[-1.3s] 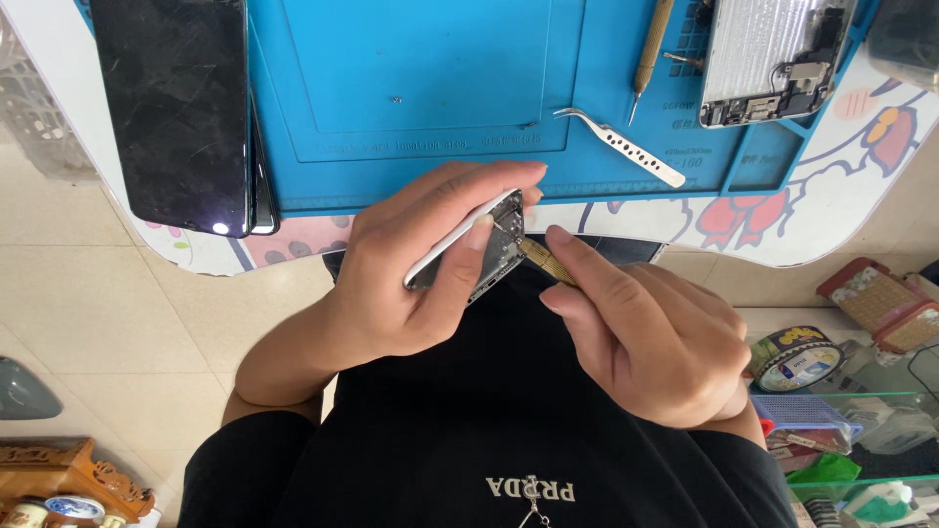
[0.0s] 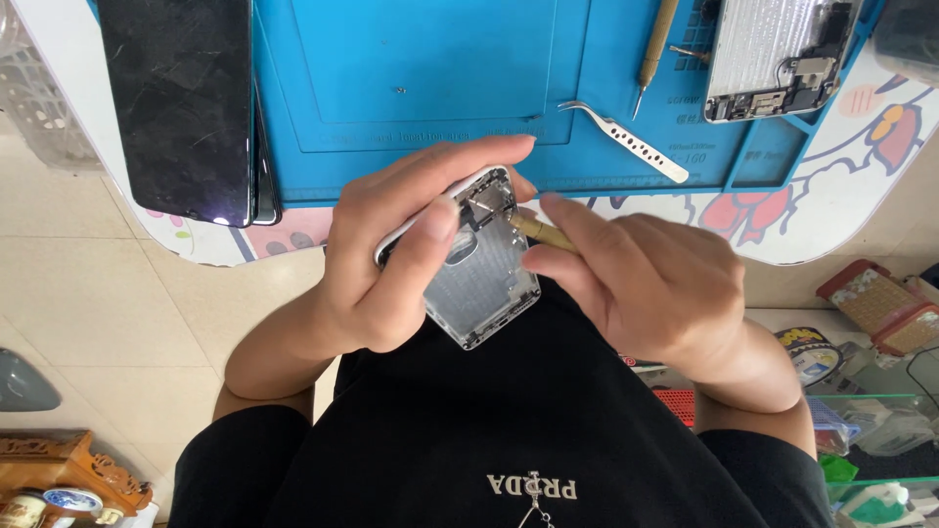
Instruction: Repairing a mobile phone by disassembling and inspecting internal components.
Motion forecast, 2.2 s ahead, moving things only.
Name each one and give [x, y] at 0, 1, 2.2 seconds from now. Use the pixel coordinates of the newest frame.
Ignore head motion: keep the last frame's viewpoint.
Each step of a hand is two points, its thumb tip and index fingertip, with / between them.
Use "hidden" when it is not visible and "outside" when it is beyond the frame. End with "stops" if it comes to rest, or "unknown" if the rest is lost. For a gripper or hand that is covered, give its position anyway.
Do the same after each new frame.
silver phone back housing: [467, 261] [491, 269] [471, 215]
brass precision screwdriver: [558, 238] [608, 269] [591, 222]
left hand: [447, 207]/[507, 153] [427, 236]/[552, 175] [399, 169]/[508, 152]
right hand: [535, 260]/[564, 186] [616, 271]/[643, 251] [566, 249]/[589, 207]

